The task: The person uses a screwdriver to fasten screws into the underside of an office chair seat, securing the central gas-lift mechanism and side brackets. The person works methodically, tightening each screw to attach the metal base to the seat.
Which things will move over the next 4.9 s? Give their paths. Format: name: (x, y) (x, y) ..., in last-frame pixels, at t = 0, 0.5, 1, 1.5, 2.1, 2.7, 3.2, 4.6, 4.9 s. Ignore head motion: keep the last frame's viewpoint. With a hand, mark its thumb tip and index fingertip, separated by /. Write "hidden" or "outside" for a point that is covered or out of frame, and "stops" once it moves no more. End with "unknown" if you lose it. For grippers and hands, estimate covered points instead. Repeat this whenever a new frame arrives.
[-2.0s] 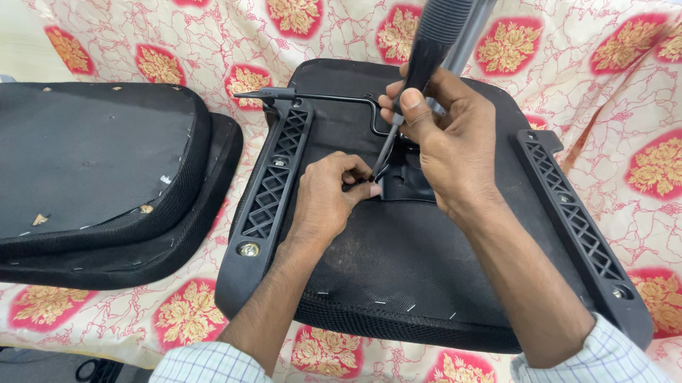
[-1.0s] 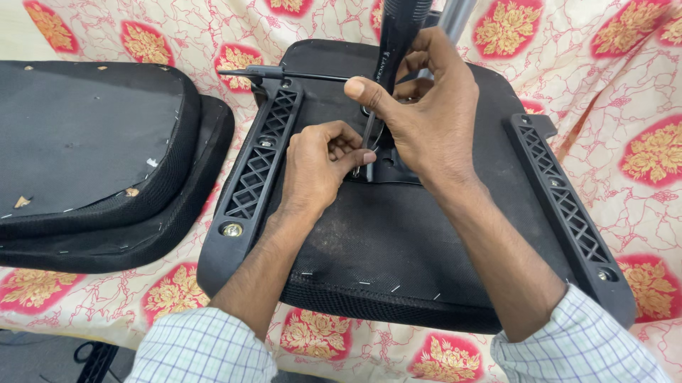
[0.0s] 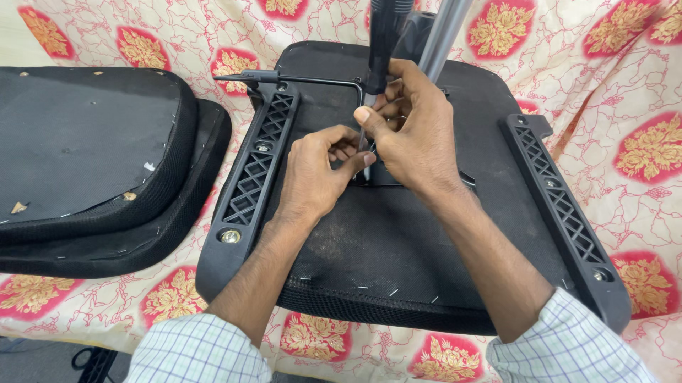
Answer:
black-handled screwdriver: (380, 59) (374, 59) (379, 61) (379, 59) (384, 57) (397, 65) (395, 68) (372, 59) (379, 61)
left hand: (376, 159)/(362, 147) (369, 151)/(370, 145) (378, 159)/(365, 149) (369, 158)/(369, 150) (375, 178)/(359, 158) (368, 170)/(360, 156) (366, 164)/(365, 153) (365, 147)/(364, 144) (378, 152)/(361, 144)
right hand: (362, 109)/(380, 70) (357, 108)/(367, 71) (357, 109)/(384, 73) (362, 114)/(380, 81) (355, 112)/(386, 82) (353, 117)/(377, 58) (363, 94)/(385, 46) (366, 82)/(373, 63) (351, 91)/(383, 69)

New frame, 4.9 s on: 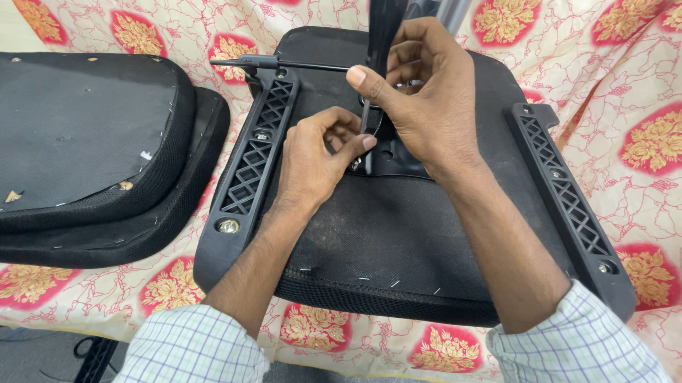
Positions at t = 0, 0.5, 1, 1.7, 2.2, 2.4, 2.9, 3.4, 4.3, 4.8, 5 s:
black-handled screwdriver: (379, 45) (363, 46) (381, 44) (372, 35) (381, 42) (376, 43) (379, 49) (388, 50) (375, 45) (375, 35) (382, 34)
left hand: (378, 142)/(360, 133) (365, 133)/(366, 131) (373, 148)/(362, 132) (363, 139)/(366, 140) (372, 157)/(363, 151) (367, 153)/(362, 150) (367, 153)/(365, 147) (370, 163)/(348, 154) (375, 165)/(349, 161) (370, 160)/(360, 153) (369, 158)/(358, 146)
right hand: (351, 77)/(384, 53) (364, 75)/(374, 28) (353, 84)/(380, 36) (359, 74)/(368, 54) (352, 72)/(389, 63) (351, 70)/(381, 35) (366, 72)/(367, 39) (350, 78)/(388, 76) (348, 64)/(375, 47) (364, 71)/(364, 36) (371, 68)/(372, 47)

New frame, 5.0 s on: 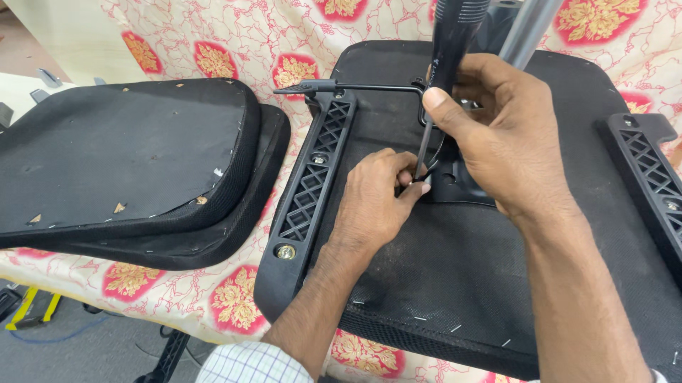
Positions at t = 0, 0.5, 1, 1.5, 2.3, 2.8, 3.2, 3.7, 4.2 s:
black-handled screwdriver: (444, 64) (458, 73) (434, 75) (436, 79) (438, 80) (441, 84) (440, 85) (443, 86) (432, 87)
left hand: (429, 188)/(417, 175) (429, 194)/(406, 187) (431, 195)/(408, 187) (428, 194)/(412, 182) (431, 192)/(418, 186) (432, 194)/(422, 180) (428, 188)/(417, 160) (429, 186)/(422, 171) (440, 188)/(416, 177)
right hand: (432, 101)/(434, 77) (429, 97)/(444, 85) (419, 111)/(417, 85) (418, 106)/(419, 83) (421, 123)/(434, 74) (424, 119)/(451, 72) (414, 125)/(424, 109) (416, 122)/(429, 97) (417, 125)/(443, 97)

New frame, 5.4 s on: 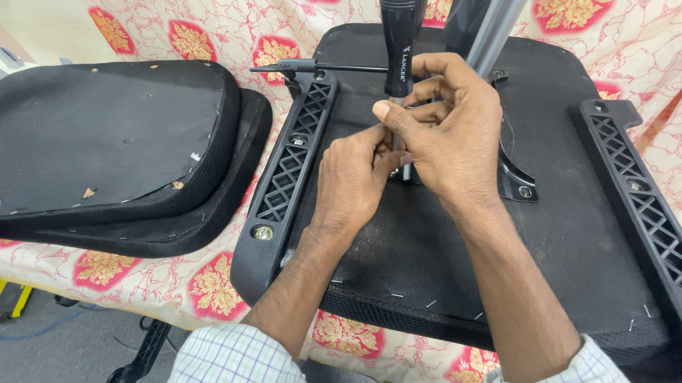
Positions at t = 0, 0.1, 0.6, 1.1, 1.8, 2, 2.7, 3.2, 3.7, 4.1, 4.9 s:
black-handled screwdriver: (401, 57) (406, 57) (429, 46) (407, 51) (420, 54) (424, 56) (421, 50) (419, 47) (418, 47) (417, 65) (407, 53)
left hand: (413, 157)/(390, 159) (409, 156)/(397, 154) (405, 152)/(406, 141) (400, 145)/(393, 144) (406, 151)/(385, 153) (402, 149)/(386, 153) (402, 144)/(388, 150) (395, 142)/(397, 140) (398, 145)/(394, 147) (411, 161)/(394, 134) (397, 145)/(395, 142)
right hand: (383, 102)/(408, 65) (387, 104)/(406, 55) (416, 70)/(424, 38) (386, 90)/(406, 36) (385, 83)/(414, 63) (397, 82)/(413, 58) (404, 79)/(426, 53) (396, 86)/(422, 42) (396, 80)/(406, 40) (401, 89)/(424, 50) (408, 87)/(413, 60)

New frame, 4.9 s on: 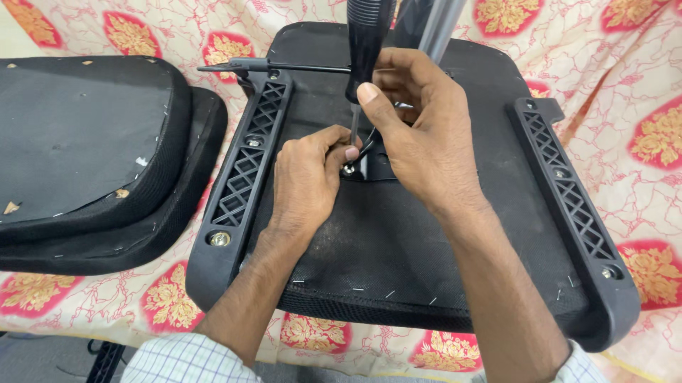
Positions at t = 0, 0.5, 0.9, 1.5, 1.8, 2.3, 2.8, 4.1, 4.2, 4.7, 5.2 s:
black-handled screwdriver: (363, 57) (379, 66) (382, 58) (371, 66) (367, 56) (394, 63) (381, 66) (387, 70) (386, 70) (368, 71) (388, 62)
left hand: (356, 145)/(354, 143) (367, 150)/(361, 136) (359, 149)/(358, 149) (369, 152)/(355, 149) (357, 144)/(359, 142) (371, 153)/(360, 147) (355, 146)/(360, 144) (370, 157)/(365, 147) (370, 157)/(364, 148) (356, 145)/(368, 145) (365, 154)/(365, 147)
right hand: (365, 90)/(369, 64) (351, 89)/(376, 66) (367, 88)/(373, 61) (344, 92)/(371, 79) (353, 93)/(357, 71) (352, 101)/(378, 85) (367, 97)/(380, 56) (344, 103)/(375, 96) (340, 105)/(367, 95) (357, 98)/(366, 69) (358, 84)/(370, 86)

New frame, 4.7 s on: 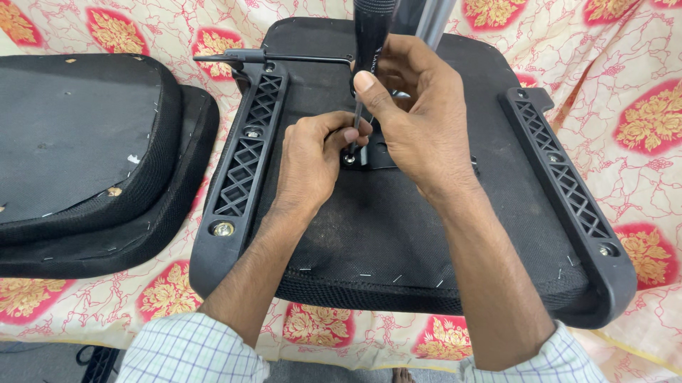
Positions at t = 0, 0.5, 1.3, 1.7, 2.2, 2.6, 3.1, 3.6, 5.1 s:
black-handled screwdriver: (368, 49) (387, 40) (388, 43) (388, 33) (389, 34) (394, 36) (383, 37) (386, 43) (374, 33)
left hand: (355, 128)/(366, 128) (364, 136)/(364, 130) (355, 162)/(360, 122) (359, 158)/(359, 124) (358, 157)/(359, 128) (360, 158)/(358, 128) (362, 143)/(363, 135) (362, 139)/(363, 134) (354, 135)/(365, 130)
right hand: (358, 77)/(365, 48) (359, 62)/(369, 66) (347, 70)/outside (361, 40)/outside (365, 52)/outside (364, 54)/outside (366, 52)/outside (364, 53)/outside (351, 43)/outside

